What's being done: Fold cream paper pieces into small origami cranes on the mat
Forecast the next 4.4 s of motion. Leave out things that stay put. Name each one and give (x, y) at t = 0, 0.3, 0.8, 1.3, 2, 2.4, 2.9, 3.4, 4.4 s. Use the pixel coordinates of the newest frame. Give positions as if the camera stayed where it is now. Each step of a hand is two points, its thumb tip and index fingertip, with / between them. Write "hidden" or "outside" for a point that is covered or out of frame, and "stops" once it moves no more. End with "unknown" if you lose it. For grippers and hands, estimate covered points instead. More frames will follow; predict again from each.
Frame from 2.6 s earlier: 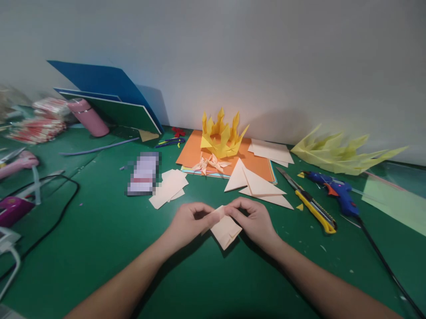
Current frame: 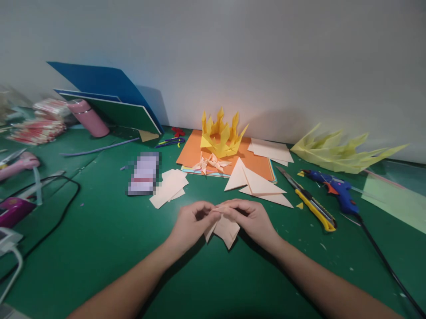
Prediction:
folded cream origami paper: (224, 227) (218, 209) (228, 214) (227, 214) (225, 214) (223, 213) (221, 215) (221, 219) (221, 215)
left hand: (220, 213)/(216, 215) (216, 203)/(207, 207) (218, 208)/(217, 211) (218, 210)/(215, 214) (217, 203)/(213, 207) (216, 202)/(211, 208) (210, 200)/(208, 206) (213, 203)/(213, 207) (219, 211)/(216, 214)
right hand: (223, 209)/(218, 210) (229, 209)/(224, 191) (221, 213)/(223, 201) (221, 214)/(221, 201) (220, 214)/(220, 202) (219, 214)/(219, 202) (217, 216)/(217, 201) (224, 210)/(218, 204) (220, 211)/(220, 212)

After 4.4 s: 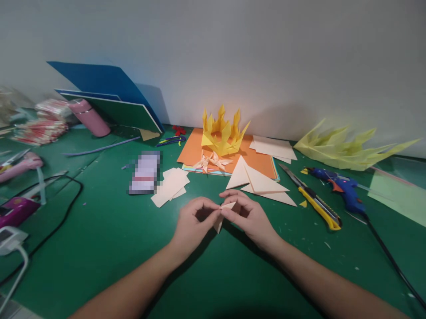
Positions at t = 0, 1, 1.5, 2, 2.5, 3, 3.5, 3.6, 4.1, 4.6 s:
folded cream origami paper: (223, 214) (224, 217) (224, 222) (223, 220) (220, 221) (220, 211) (218, 204) (219, 204) (221, 210) (220, 209)
left hand: (221, 210)/(218, 213) (222, 212)/(220, 216) (229, 214)/(220, 215) (220, 205)/(214, 210) (214, 200)/(210, 203) (210, 201)/(215, 199) unknown
right hand: (221, 210)/(222, 211) (224, 210)/(223, 216) (226, 208)/(225, 212) (225, 209)/(226, 210) (221, 211)/(222, 219) (227, 204)/(227, 204) (228, 208)/(225, 202) (229, 209)/(224, 198) (226, 207)/(223, 206) (226, 208)/(221, 209)

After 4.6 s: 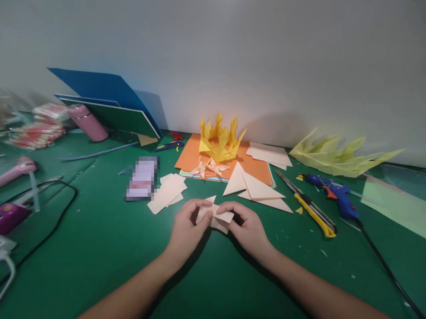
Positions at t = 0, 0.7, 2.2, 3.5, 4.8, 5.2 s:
left hand: (211, 211)/(211, 206) (210, 212)/(211, 207) (214, 212)/(207, 207) (216, 218)/(215, 216) (217, 221)/(207, 212) (218, 223)/(210, 213)
right hand: (223, 216)/(218, 217) (222, 215)/(219, 216) (224, 212)/(222, 215) (224, 213)/(222, 215) (226, 215)/(230, 212) (225, 219)/(231, 209)

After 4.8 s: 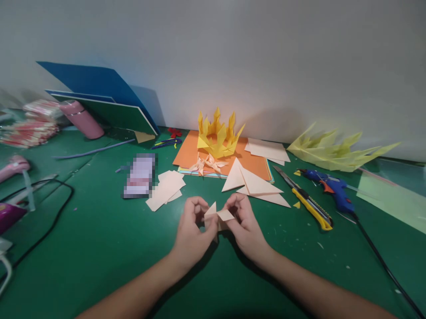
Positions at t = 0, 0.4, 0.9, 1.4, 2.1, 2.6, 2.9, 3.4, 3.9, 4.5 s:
folded cream origami paper: (217, 218) (217, 219) (216, 215) (207, 208) stops
left hand: (215, 216)/(205, 208) (217, 219)/(209, 209) (221, 215)/(208, 206) (210, 204)/(200, 194) (212, 204)/(204, 198) (213, 202)/(210, 203) (216, 206)/(210, 201) (216, 208)/(211, 202) (216, 209)/(208, 202) (214, 205)/(203, 200)
right hand: (224, 211)/(228, 207) (223, 214)/(230, 204) (219, 213)/(228, 204) (220, 212)/(216, 201) (221, 210)/(217, 210) (220, 217)/(211, 219) (219, 215)/(212, 218) (219, 216)/(211, 217) (221, 213)/(216, 217) (228, 213)/(221, 197)

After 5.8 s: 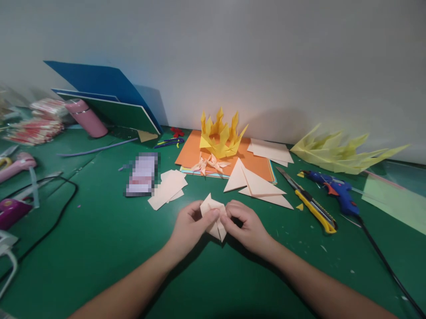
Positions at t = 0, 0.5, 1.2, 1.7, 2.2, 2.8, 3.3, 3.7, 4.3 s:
folded cream origami paper: (214, 218) (212, 221) (213, 221) (218, 213) (217, 210) (221, 210) (220, 210) (219, 210) (215, 211)
left hand: (223, 211)/(216, 214) (219, 207)/(211, 208) (211, 201)/(206, 209) (210, 210)/(212, 210) (201, 214)/(211, 225) (217, 215)/(220, 214) (212, 213)/(221, 213) (207, 212)/(221, 214) (201, 211)/(208, 216)
right hand: (222, 215)/(236, 228) (219, 218)/(235, 232) (218, 217)/(233, 234) (226, 205)/(224, 212) (231, 213)/(219, 217) (225, 210)/(228, 202) (233, 205)/(230, 207) (234, 202)/(224, 208) (225, 214)/(215, 210)

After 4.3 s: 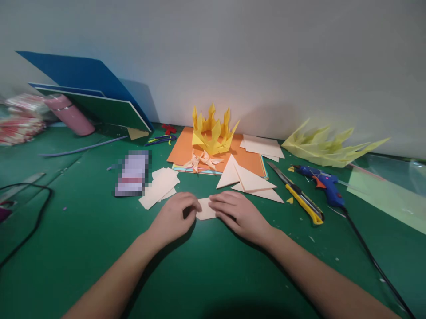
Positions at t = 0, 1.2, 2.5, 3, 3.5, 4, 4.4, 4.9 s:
left hand: (192, 209)/(200, 213) (207, 215)/(206, 219) (200, 207)/(198, 216) (199, 205)/(201, 212) (199, 207)/(205, 214) (195, 223)/(207, 219) (193, 223)/(204, 217) (199, 215)/(203, 217)
right hand: (217, 211)/(207, 208) (216, 218)/(214, 219) (218, 207)/(217, 213) (218, 207)/(216, 213) (218, 206)/(214, 212) (223, 210)/(216, 215) (226, 209)/(225, 218) (228, 207)/(222, 216)

